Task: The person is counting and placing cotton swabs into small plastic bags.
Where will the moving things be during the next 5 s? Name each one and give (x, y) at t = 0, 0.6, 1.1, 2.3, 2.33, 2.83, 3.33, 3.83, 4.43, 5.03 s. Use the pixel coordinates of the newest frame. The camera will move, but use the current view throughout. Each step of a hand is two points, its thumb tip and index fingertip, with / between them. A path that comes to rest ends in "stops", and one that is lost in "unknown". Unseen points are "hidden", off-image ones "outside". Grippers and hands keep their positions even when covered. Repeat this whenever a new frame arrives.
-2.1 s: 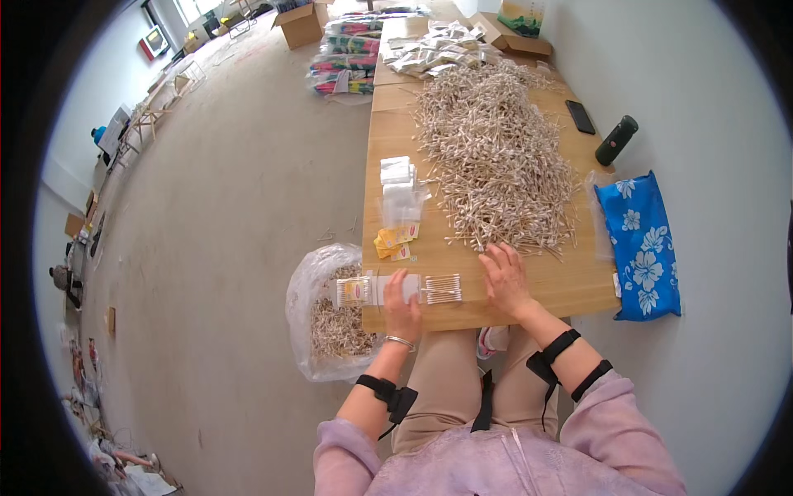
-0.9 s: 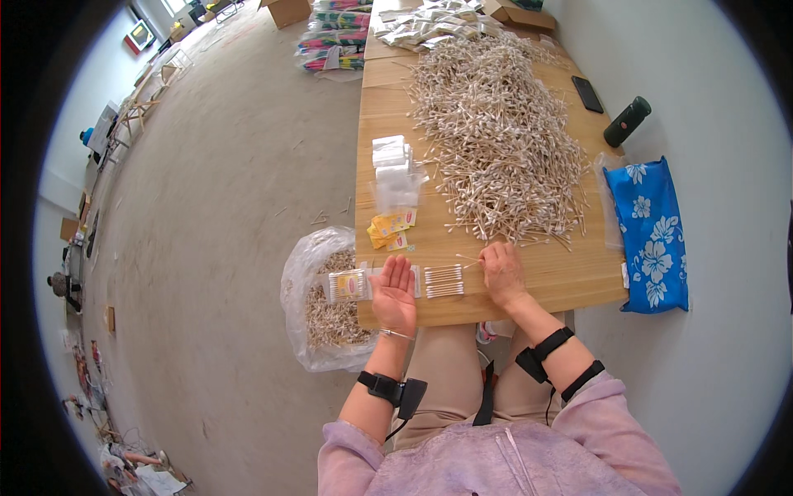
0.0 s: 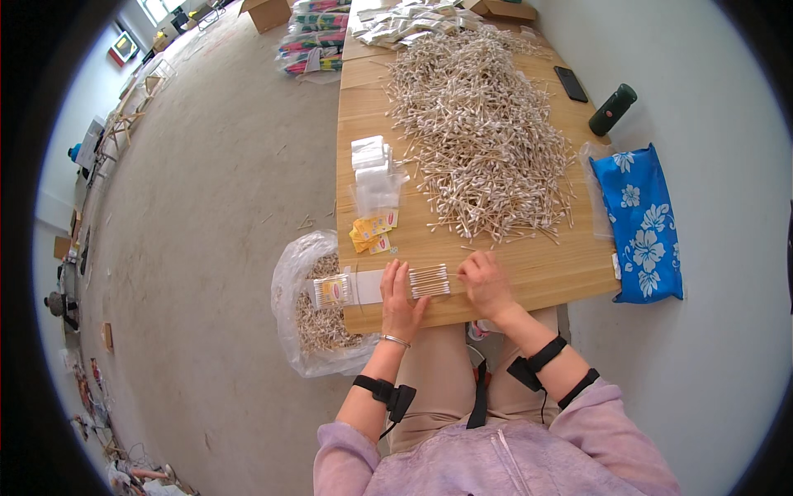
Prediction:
left hand: (425, 298)/(405, 264) (404, 287)/(389, 261) (399, 284)/(389, 262) (393, 275)/(396, 258) (393, 275)/(396, 258) (389, 275)/(395, 258) (390, 274)/(397, 257) (387, 274)/(391, 257) (389, 277)/(393, 259) (427, 299)/(406, 261)
right hand: (463, 276)/(464, 273) (440, 294)/(436, 269) (428, 314)/(430, 273) (432, 284)/(428, 264) (433, 283)/(429, 263) (432, 294)/(439, 260) (416, 309)/(432, 266) (422, 302)/(434, 261) (427, 281)/(429, 253) (458, 260)/(460, 254)

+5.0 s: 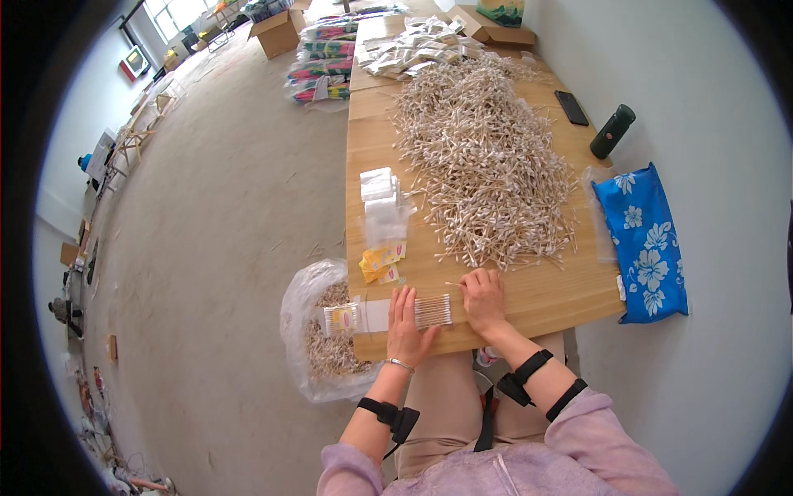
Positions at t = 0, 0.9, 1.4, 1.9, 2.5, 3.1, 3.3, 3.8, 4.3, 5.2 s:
left hand: (434, 328)/(414, 291) (400, 304)/(400, 288) (397, 301)/(400, 284) (398, 302)/(401, 284) (402, 318)/(401, 301) (439, 356)/(431, 329) (441, 357)/(432, 326) (443, 356)/(433, 324) (444, 354)/(432, 323) (445, 350)/(427, 316)
right hand: (464, 290)/(466, 283) (426, 335)/(437, 293) (429, 323)/(436, 288) (431, 317)/(439, 285) (421, 353)/(439, 294) (424, 347)/(438, 292) stops

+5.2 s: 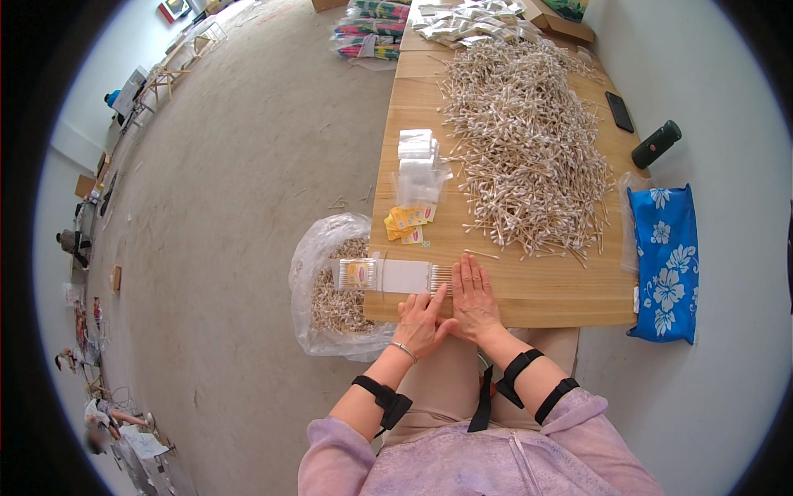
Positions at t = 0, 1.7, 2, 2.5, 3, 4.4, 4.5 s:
left hand: (454, 324)/(443, 286) (453, 310)/(437, 273) (441, 302)/(437, 268) (460, 251)/(463, 242) (469, 252)/(467, 250) (425, 272)/(428, 254) (422, 273)/(426, 255)

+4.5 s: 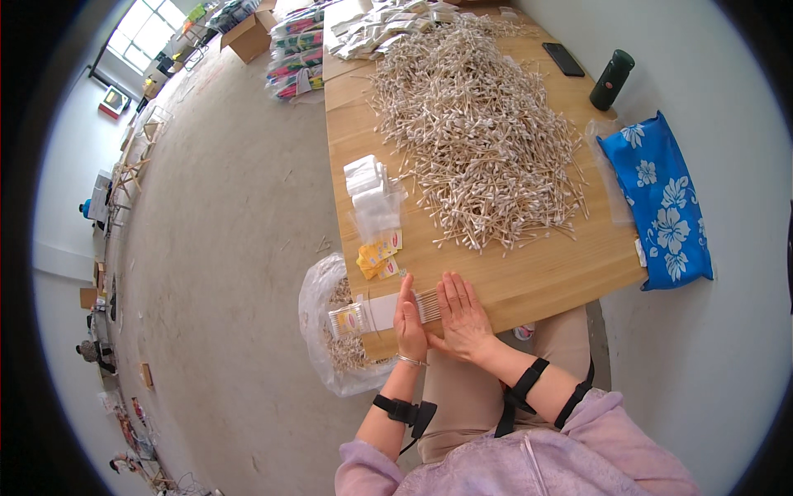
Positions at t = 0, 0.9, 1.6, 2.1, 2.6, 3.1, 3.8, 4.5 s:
small clear plastic bag with yellow label: (348, 320) (348, 320) (348, 320) (348, 320) (348, 320) (348, 320) (348, 320) (366, 316)
row of wooden cotton swabs: (429, 306) (406, 307) (404, 307) (397, 309) (394, 310) (393, 310) (387, 312) (384, 314)
right hand: (428, 335)/(444, 282) (405, 329)/(417, 287) (407, 332)/(416, 288) (402, 333)/(409, 290) unknown

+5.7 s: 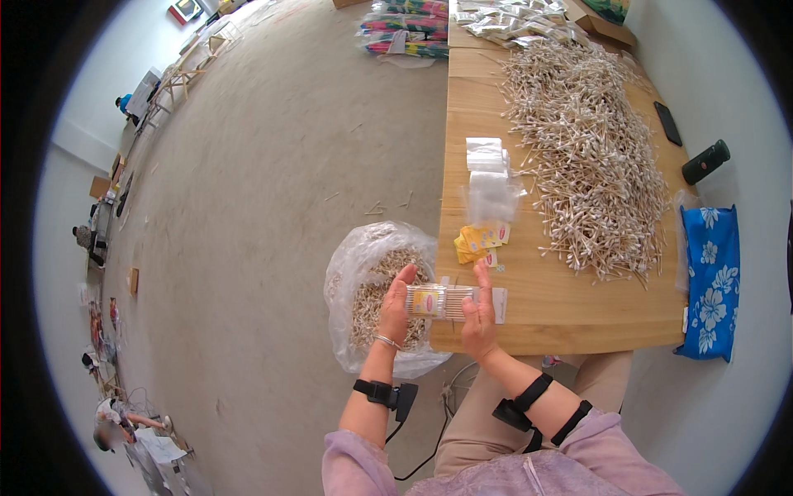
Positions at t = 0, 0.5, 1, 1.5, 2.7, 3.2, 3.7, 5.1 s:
row of wooden cotton swabs: (456, 303) (437, 299) (427, 299) (422, 300) (426, 301) (424, 298) stops
left hand: (400, 279)/(410, 266) (413, 280)/(425, 267) (412, 308)/(417, 303) (398, 281)/(410, 278) (406, 284)/(419, 282) (417, 301)/(420, 300) (424, 293)/(420, 290) (430, 300)/(425, 295)
right hand: (466, 302)/(477, 266) (440, 300)/(443, 269) (441, 299)/(441, 271) (475, 303)/(480, 271) (432, 292)/(431, 269) (442, 287)/(439, 264) (441, 287)/(436, 266) (432, 287)/(427, 273)

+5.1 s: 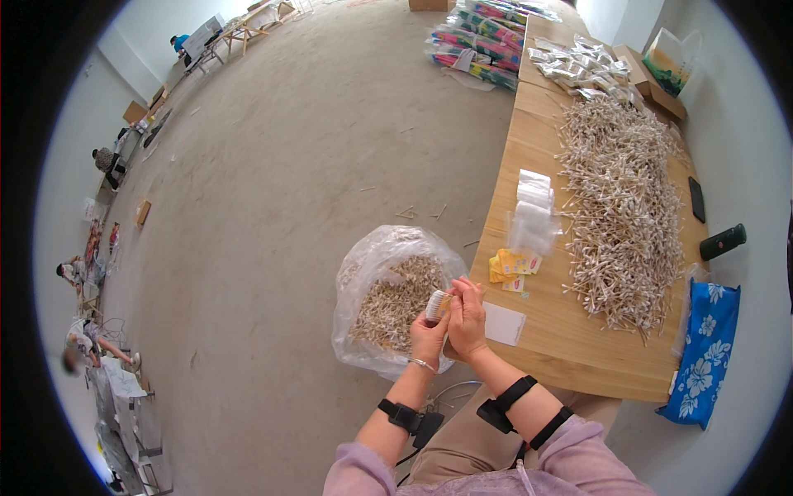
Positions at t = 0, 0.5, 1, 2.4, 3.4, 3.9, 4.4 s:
small clear plastic bag with yellow label: (440, 306) (441, 305) (446, 299) (504, 370) (521, 384) (529, 388) (518, 374)
row of wooden cotton swabs: (439, 306) (440, 304) hidden (504, 373) (521, 384) (529, 388) (518, 374)
left hand: (447, 310)/(443, 305) (438, 304)/(437, 300) (442, 290)/(447, 294) (501, 359)/(509, 350) (537, 398)/(545, 389) (534, 399)/(540, 386) (529, 382)/(536, 367)
right hand: (455, 298)/(453, 284) (454, 295)/(458, 280) (453, 298)/(459, 276) (501, 341)/(495, 321) (540, 396)/(543, 389) (549, 399)/(560, 389) (536, 383)/(539, 377)

